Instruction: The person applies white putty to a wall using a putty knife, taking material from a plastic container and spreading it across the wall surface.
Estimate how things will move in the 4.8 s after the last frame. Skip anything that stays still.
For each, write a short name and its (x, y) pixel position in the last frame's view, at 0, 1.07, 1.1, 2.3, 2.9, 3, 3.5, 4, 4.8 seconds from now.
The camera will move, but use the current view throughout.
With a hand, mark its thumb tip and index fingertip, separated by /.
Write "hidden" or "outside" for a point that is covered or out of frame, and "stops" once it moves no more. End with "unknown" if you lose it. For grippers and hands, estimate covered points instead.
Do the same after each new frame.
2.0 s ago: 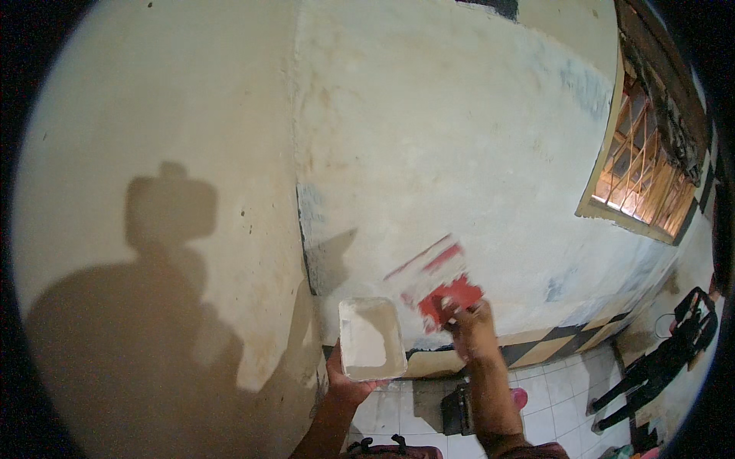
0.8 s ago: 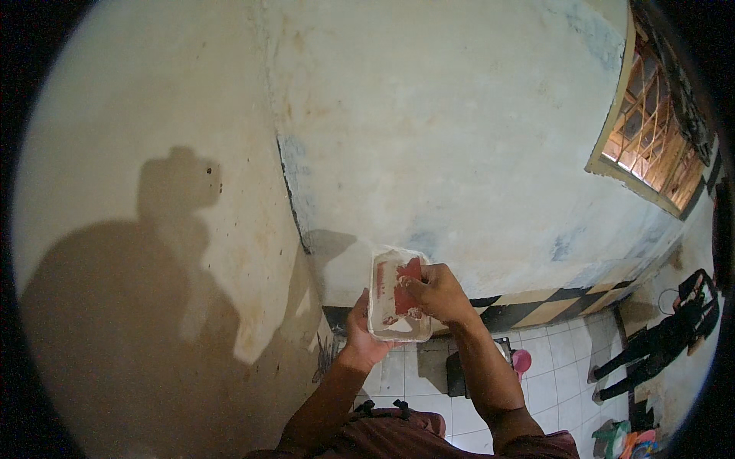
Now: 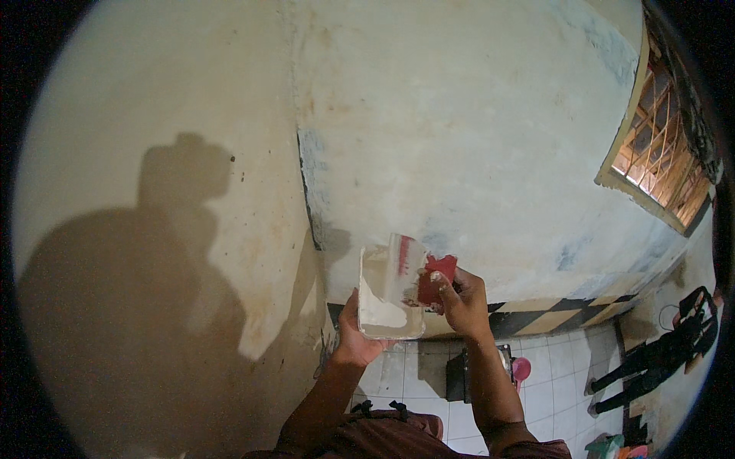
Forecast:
white plastic putty container: (388, 296) (389, 297) (391, 295) (366, 299) (370, 301) (370, 301) (370, 304) (347, 298) (361, 298)
red putty knife: (416, 273) (429, 262) (432, 258) outside outside outside (589, 4) outside outside
left hand: (354, 290)/(389, 286) (360, 291)/(390, 281) (360, 291)/(390, 281) (330, 303)/(364, 290) (336, 303)/(367, 292) (340, 303)/(372, 291) (338, 305)/(370, 293) (314, 306)/(343, 285) (325, 301)/(357, 284)
right hand: (440, 273)/(430, 276) (453, 265)/(444, 262) (455, 265)/(446, 260) (494, 3)/outside (517, 6)/outside (526, 14)/(530, 1) (587, 24)/(591, 17) outside outside

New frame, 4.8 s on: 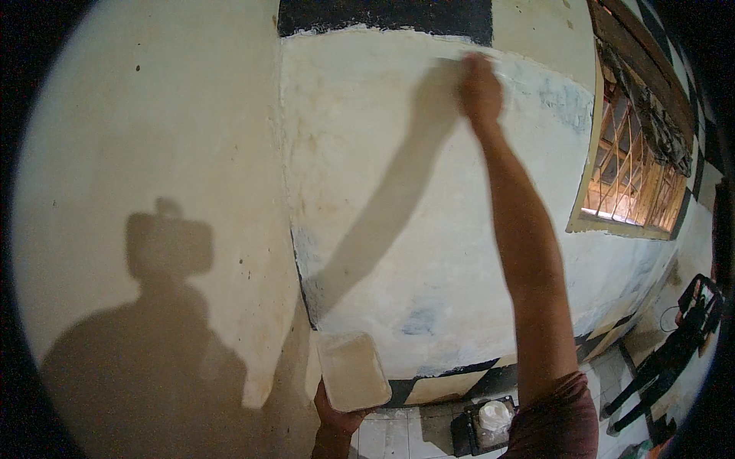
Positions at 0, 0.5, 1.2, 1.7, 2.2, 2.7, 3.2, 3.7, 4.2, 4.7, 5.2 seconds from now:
white plastic putty container: (353, 372) (354, 373) (348, 373) (349, 371) (347, 371) (354, 370) (354, 369) (353, 374) (342, 376) (347, 371) (332, 372)
red putty knife: (469, 64) (423, 39) (322, 101) (336, 132) (369, 147) (382, 150) (394, 161) (458, 70) (338, 90) (388, 103) (287, 150)
left hand: (320, 376)/(347, 360) (323, 378)/(351, 363) (327, 387)/(342, 364) (319, 380)/(343, 361) (319, 381)/(343, 362) (316, 377)/(342, 361) (323, 375)/(347, 361) (322, 381)/(344, 366) (310, 383)/(334, 365) (313, 378)/(339, 362) (305, 378)/(328, 362)
right hand: (461, 74)/(460, 59) (422, 63)/(421, 48) (298, 111)/(298, 97) (324, 158)/(320, 143) (361, 168)/(353, 150) (370, 182)/(363, 163) (382, 194)/(379, 176) (450, 84)/(457, 74) (332, 110)/(324, 99) (399, 117)/(389, 110) (291, 168)/(290, 156)

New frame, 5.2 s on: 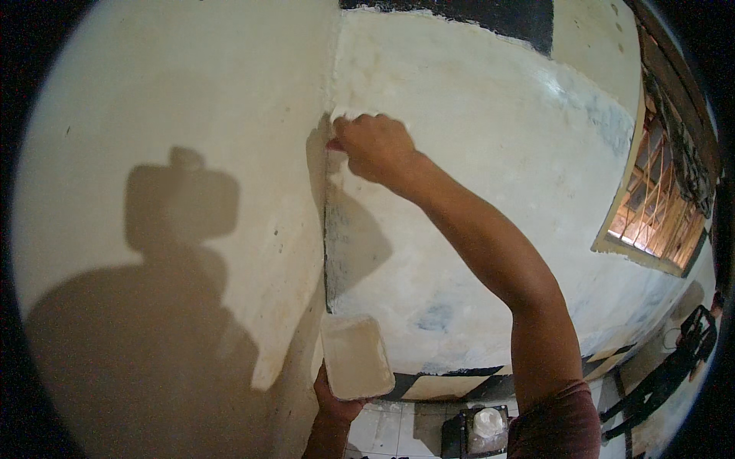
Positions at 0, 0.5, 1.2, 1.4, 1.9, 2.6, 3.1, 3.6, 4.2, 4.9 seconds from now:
white plastic putty container: (356, 357) (366, 355) (367, 356) (369, 355) (374, 354) (371, 357) (378, 361) (377, 362) (363, 357) (365, 364)
red putty knife: (350, 120) (433, 123) (416, 63) (432, 151) (438, 75) (451, 156) (491, 71) (412, 255) (393, 196) (388, 159)
left hand: (327, 359)/(353, 346) (333, 356)/(361, 343) (334, 356)/(361, 343) (335, 357)/(361, 344) (338, 356)/(366, 345) (340, 357)/(368, 345) (346, 361)/(374, 352) (347, 361)/(376, 351) (326, 361)/(353, 348) (330, 369)/(357, 353)
right hand: (352, 140)/(352, 128) (445, 134)/(436, 125) (400, 99)/(394, 86) (429, 184)/(421, 170) (422, 107)/(413, 100) (442, 184)/(435, 164) (501, 87)/(487, 75) (417, 265)/(418, 251) (367, 227)/(369, 205) (383, 182)/(382, 169)

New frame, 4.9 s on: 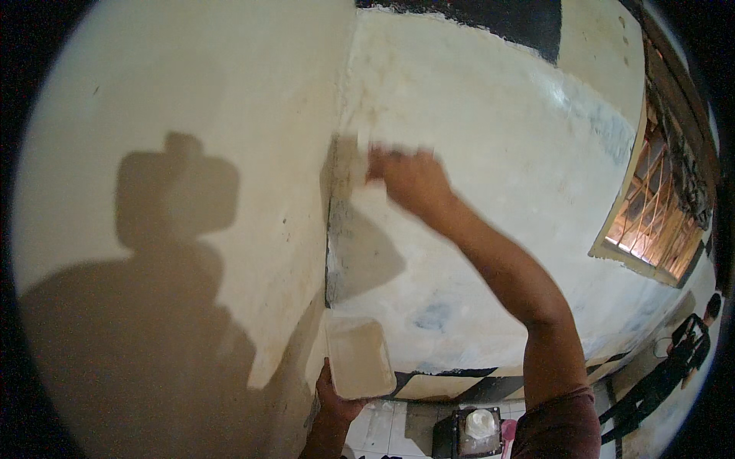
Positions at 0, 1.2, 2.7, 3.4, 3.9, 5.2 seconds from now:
white plastic putty container: (359, 358) (408, 369) (423, 368) (398, 353) (373, 340) (357, 355)
red putty knife: (388, 155) (456, 342) (445, 347) (433, 332) (436, 239) (432, 115)
left hand: (324, 362)/(351, 347) (382, 370)/(406, 358) (398, 363)/(424, 356) (371, 353)/(399, 345) (346, 338)/(376, 330) (325, 353)/(356, 341)
right hand: (383, 177)/(382, 165) (474, 341)/(470, 340) (458, 339)/(456, 338) (451, 324)/(444, 325) (443, 246)/(442, 239) (404, 127)/(418, 115)

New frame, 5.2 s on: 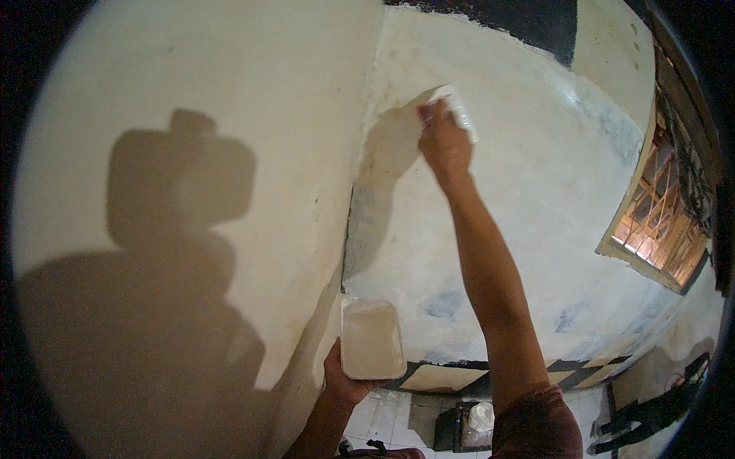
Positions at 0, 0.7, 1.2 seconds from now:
red putty knife: (451, 112) (420, 126) (413, 185)
right hand: (425, 123)/(438, 113) (417, 147)/(408, 125) (401, 211)/(400, 186)

